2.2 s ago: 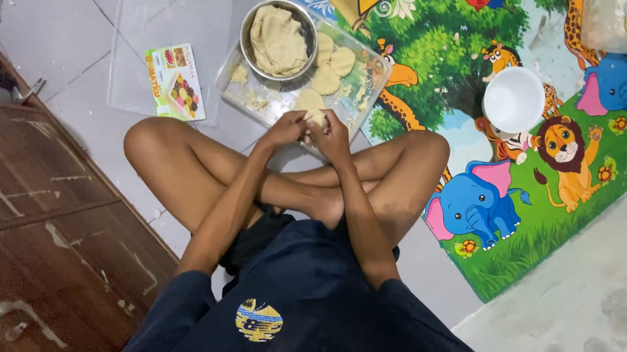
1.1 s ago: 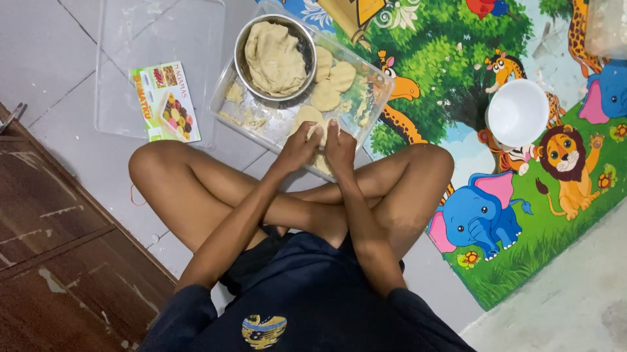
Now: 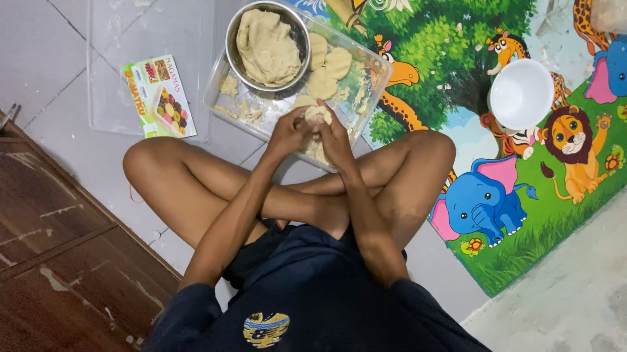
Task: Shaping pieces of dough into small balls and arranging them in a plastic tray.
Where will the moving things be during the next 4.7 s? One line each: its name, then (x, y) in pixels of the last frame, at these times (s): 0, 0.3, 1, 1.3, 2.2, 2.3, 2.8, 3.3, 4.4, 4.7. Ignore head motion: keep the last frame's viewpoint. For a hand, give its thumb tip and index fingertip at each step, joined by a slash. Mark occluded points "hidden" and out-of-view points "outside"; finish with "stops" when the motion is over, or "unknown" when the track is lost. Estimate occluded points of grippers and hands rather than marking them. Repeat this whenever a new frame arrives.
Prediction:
small piece of dough: (317, 115) (316, 122) (322, 119) (321, 115) (327, 125) (326, 122) (333, 115) (335, 107) stops
left hand: (315, 122)/(315, 107) (307, 118)/(314, 115) (315, 116)/(322, 107) (310, 116)/(316, 107) (314, 112)/(319, 95) (323, 120)/(320, 94) (293, 98)/(293, 72) (308, 109)/(317, 96) (307, 112)/(313, 112) (302, 113)/(304, 97)
right hand: (321, 120)/(319, 100) (313, 126)/(318, 107) (331, 112)/(319, 136) (320, 118)/(321, 129) (332, 118)/(327, 139) (331, 118)/(327, 142) (340, 105)/(328, 125) (333, 108)/(329, 112) (327, 110)/(334, 98) (329, 109)/(336, 97)

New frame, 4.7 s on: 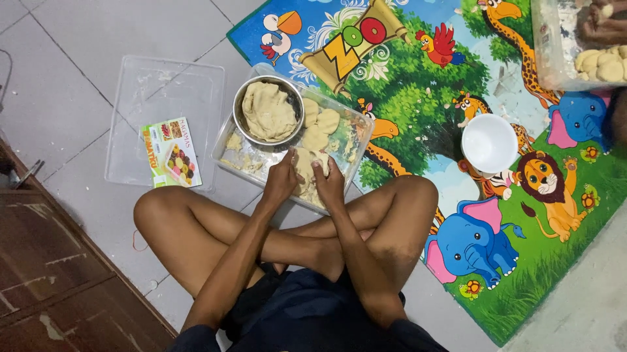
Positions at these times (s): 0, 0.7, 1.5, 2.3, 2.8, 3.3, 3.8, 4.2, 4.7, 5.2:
small piece of dough: (318, 162) (318, 162) (319, 161) (317, 160) (313, 164) (316, 159) (315, 157) (311, 163) (309, 170) (292, 162)
left hand: (293, 166)/(295, 153) (291, 169)/(296, 153) (292, 168)/(291, 140) (302, 168)/(306, 148) (307, 174)/(298, 144) (303, 168)/(298, 138) (297, 164)/(305, 150) (299, 164)/(298, 133) (308, 168)/(315, 154) (287, 152)/(296, 153)
right hand: (317, 162)/(323, 153) (315, 163)/(322, 154) (318, 162)/(324, 154) (323, 161)/(319, 159) (317, 162)/(310, 175) (326, 158)/(318, 163) (319, 160)/(321, 157) (315, 161)/(321, 159) (316, 169)/(306, 174) (344, 176)/(339, 167)

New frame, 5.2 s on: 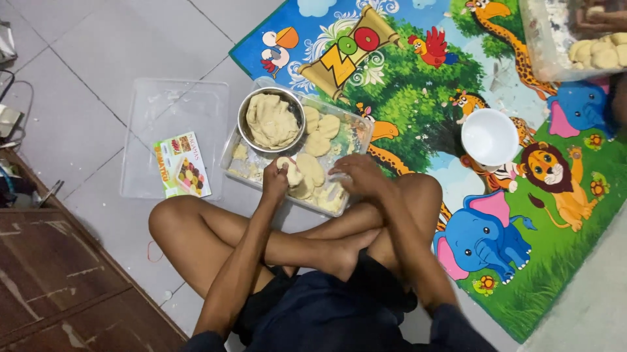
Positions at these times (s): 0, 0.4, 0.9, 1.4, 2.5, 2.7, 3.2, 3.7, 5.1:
small piece of dough: (290, 170) (294, 162) (287, 161) (285, 166) (311, 177) (313, 181) (315, 180) (329, 173) (292, 188)
left hand: (285, 161)/(294, 162) (287, 159)/(289, 147) (301, 170)/(285, 149) (282, 163)/(290, 171) (301, 177)/(310, 177) (313, 191)/(313, 171) (311, 193)/(309, 184) (301, 190)/(291, 156) (265, 157)/(281, 157)
right hand: (340, 179)/(335, 171) (334, 198)/(345, 185) (304, 213)/(319, 202) (299, 213)/(309, 210) (320, 164)/(319, 189) (320, 165)/(312, 185) (297, 178)/(308, 193) (316, 163)/(313, 152) (295, 195)/(300, 163)

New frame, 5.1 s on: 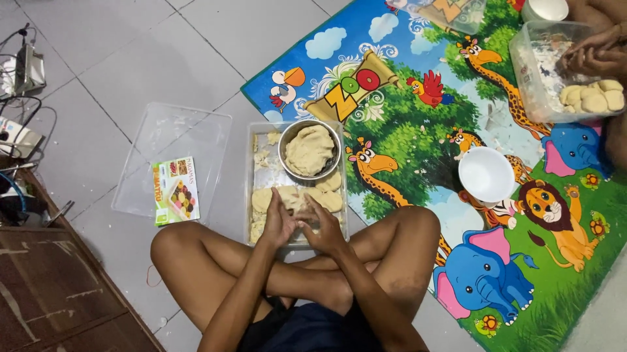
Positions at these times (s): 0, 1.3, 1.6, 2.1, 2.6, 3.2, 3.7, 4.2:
small piece of dough: (297, 219) (295, 220) (282, 213) (314, 214) (307, 214) (297, 200) (315, 212) (307, 212)
left hand: (272, 188)/(288, 189) (299, 200)/(292, 198) (275, 200)/(270, 201) (311, 204)/(317, 203) (308, 209)/(307, 212) (308, 197)/(303, 192) (318, 226)/(313, 202) (309, 207)/(307, 211)
right hand: (300, 226)/(305, 195) (322, 200)/(323, 189) (320, 200)/(320, 190) (297, 218)/(314, 182) (298, 223)/(299, 200) (311, 211)/(307, 198) (318, 203)/(321, 220) (317, 209)/(316, 220)

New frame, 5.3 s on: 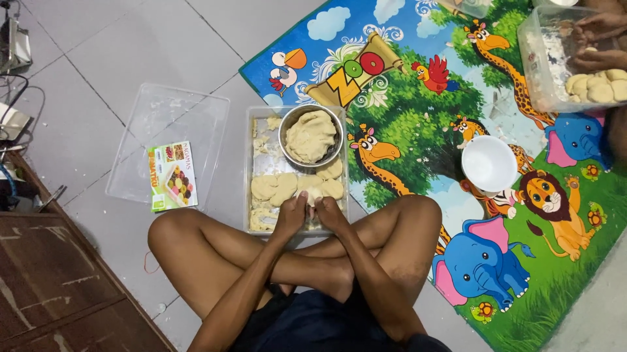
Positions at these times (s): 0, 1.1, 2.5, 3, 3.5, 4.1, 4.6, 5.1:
left hand: (302, 195)/(303, 210) (304, 194)/(308, 217) (297, 194)/(298, 218) (316, 200)/(312, 204) (304, 197)/(304, 208) (304, 192)/(299, 194) (305, 198)/(304, 202) (310, 194)/(302, 194)
right hand: (308, 197)/(316, 212) (311, 198)/(307, 219) (310, 203)/(309, 209) (314, 194)/(310, 202) (314, 197)/(313, 213) (321, 191)/(309, 214) (314, 194)/(315, 213) (319, 191)/(306, 211)

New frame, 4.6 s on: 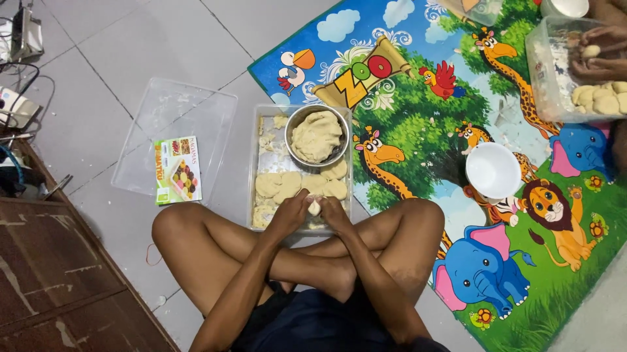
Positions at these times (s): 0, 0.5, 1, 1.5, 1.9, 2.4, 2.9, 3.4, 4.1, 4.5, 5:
small piece of dough: (315, 207) (312, 197) (314, 205) (314, 196) (309, 203) (314, 196) (306, 196) (313, 204) (306, 199) stops
left hand: (310, 198)/(310, 202) (316, 194)/(308, 194) (315, 193)/(307, 194) (324, 200)/(312, 191) (305, 199)/(311, 202) (317, 199)/(304, 195) (302, 193)/(304, 206) (310, 200)/(312, 208) (305, 196)/(302, 209) (310, 200)/(310, 213) (306, 194)/(306, 206)
right hand: (319, 195)/(319, 214) (324, 192)/(311, 211) (314, 194)/(316, 214) (324, 187)/(315, 207) (316, 198)/(318, 215) (326, 189)/(324, 206) (308, 205)/(321, 212) (316, 198)/(322, 214) (309, 202)/(316, 216) (317, 197)/(317, 209) (325, 198)/(308, 202)

